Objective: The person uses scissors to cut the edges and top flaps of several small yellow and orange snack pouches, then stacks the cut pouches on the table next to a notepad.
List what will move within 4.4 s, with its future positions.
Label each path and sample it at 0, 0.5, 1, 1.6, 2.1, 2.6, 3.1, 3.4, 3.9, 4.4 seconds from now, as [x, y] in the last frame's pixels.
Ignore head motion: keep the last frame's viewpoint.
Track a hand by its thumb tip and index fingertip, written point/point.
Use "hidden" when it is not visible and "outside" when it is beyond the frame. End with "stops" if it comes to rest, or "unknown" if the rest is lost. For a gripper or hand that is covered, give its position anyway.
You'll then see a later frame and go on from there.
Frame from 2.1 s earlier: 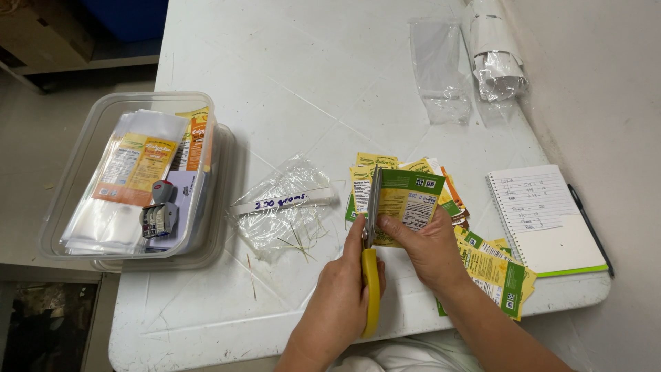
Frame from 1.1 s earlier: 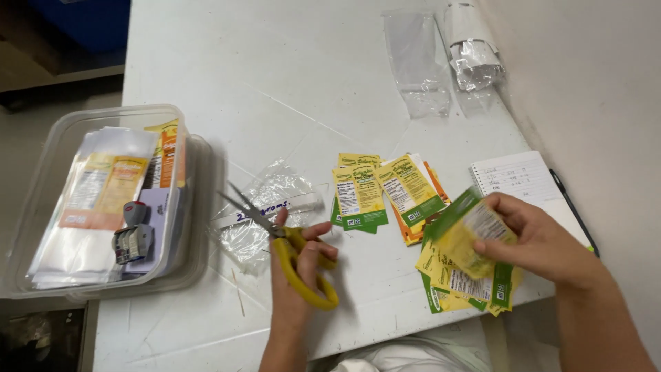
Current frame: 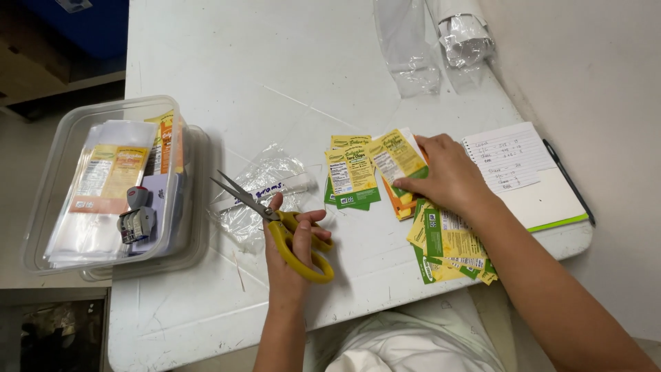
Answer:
yellow-handled scissors: [275, 219] [276, 221] [277, 222] [280, 221] [289, 216] [310, 143] [329, 162] [365, 182] [361, 181] [371, 186]
yellow-green nutrition label: [398, 160] [405, 149] [404, 148] [406, 137] [418, 123] [361, 122] [373, 100] [399, 72] [403, 77] [414, 82]
left hand: [303, 221]/[281, 195] [305, 220]/[284, 196] [307, 222]/[285, 197] [310, 218]/[287, 198] [324, 223]/[296, 192] [351, 158]/[324, 121] [352, 177]/[330, 133] [380, 203]/[354, 153] [375, 200]/[353, 152] [371, 213]/[355, 154]
right hand: [395, 184]/[416, 136] [412, 166]/[423, 157] [424, 154]/[419, 154] [433, 150]/[420, 151] [447, 140]/[430, 140] [391, 151]/[383, 142] [366, 138]/[372, 123] [386, 122]/[398, 96] [394, 118]/[396, 115] [400, 121]/[401, 118]

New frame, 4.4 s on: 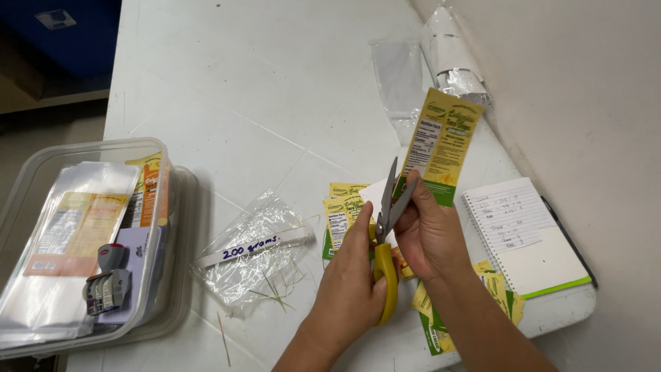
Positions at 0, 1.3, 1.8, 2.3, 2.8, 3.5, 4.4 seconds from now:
yellow-handled scissors: [382, 241] [326, 212] [295, 207] [331, 221] [339, 217] [340, 212] [314, 199]
yellow-green nutrition label: [441, 146] [391, 191] [360, 178] [369, 193] [366, 182] [362, 221] [362, 221]
yellow-orange nutrition label: hidden [411, 256] [416, 223] [408, 253] [390, 319] [505, 254] [476, 309]
yellow-green Taro Chips label with white back: [373, 196] [373, 196] [373, 196] [373, 196] [373, 196] [373, 196] [396, 210]
left hand: [382, 270]/[365, 206] [366, 228]/[333, 186] [341, 216]/[308, 184] [373, 236]/[338, 192] [378, 238]/[355, 195] [369, 233]/[357, 196] [348, 219]/[328, 187]
right hand: [415, 175]/[412, 169] [379, 217]/[385, 191] [450, 215]/[405, 205] [400, 235]/[400, 189] [402, 243]/[426, 185] [519, 242]/[512, 194] [401, 242]/[409, 201]

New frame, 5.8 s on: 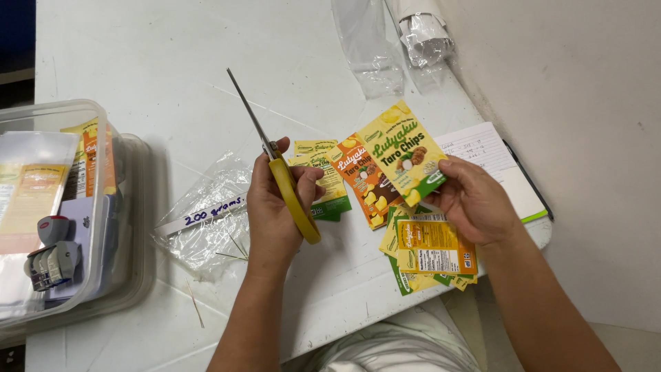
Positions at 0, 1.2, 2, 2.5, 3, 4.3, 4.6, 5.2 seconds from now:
yellow-handled scissors: [275, 158] [269, 155] [278, 158] [292, 160] [293, 159] [264, 156] [277, 159] [263, 156]
yellow-green Taro Chips label with white back: [405, 153] [430, 255] stops
orange-brown Taro Chips labels: [370, 181] [372, 173] [380, 135] [344, 159] [346, 159] [318, 153] [327, 156] [416, 237]
yellow-orange cheese nutrition label: hidden hidden hidden [378, 142] [385, 152] [428, 158] [402, 166] [465, 260]
left hand: [314, 174]/[291, 145] [309, 169]/[285, 143] [317, 171]/[292, 145] [335, 180]/[302, 152] [331, 182]/[302, 148] [311, 175]/[280, 145] [321, 180]/[291, 147] [311, 174]/[283, 137]
right hand: [441, 165]/[417, 161] [380, 190]/[396, 154] [407, 152]/[409, 141] [379, 179]/[383, 162] [398, 168]/[389, 160] [448, 150]/[437, 143] [426, 149]/[414, 147] [452, 234]/[457, 247]

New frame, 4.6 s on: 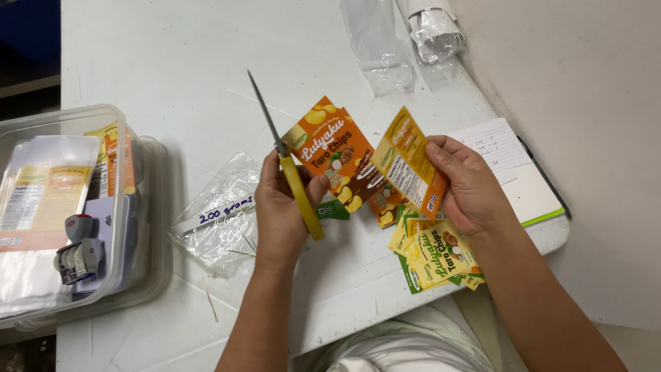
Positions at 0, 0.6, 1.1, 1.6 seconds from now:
yellow-handled scissors: [285, 158] [270, 156] [271, 157] [332, 178]
orange-brown Taro Chips labels: [335, 155] [425, 235] stops
yellow-orange cheese nutrition label: [410, 163] [475, 259] [471, 261] [422, 234]
left hand: [328, 179]/[299, 146] [317, 172]/[289, 137] [315, 170]/[290, 138] [363, 210]/[350, 165]
right hand: [434, 146]/[423, 145] [462, 232]/[466, 245] [455, 234]/[461, 237] [414, 212]/[414, 217]

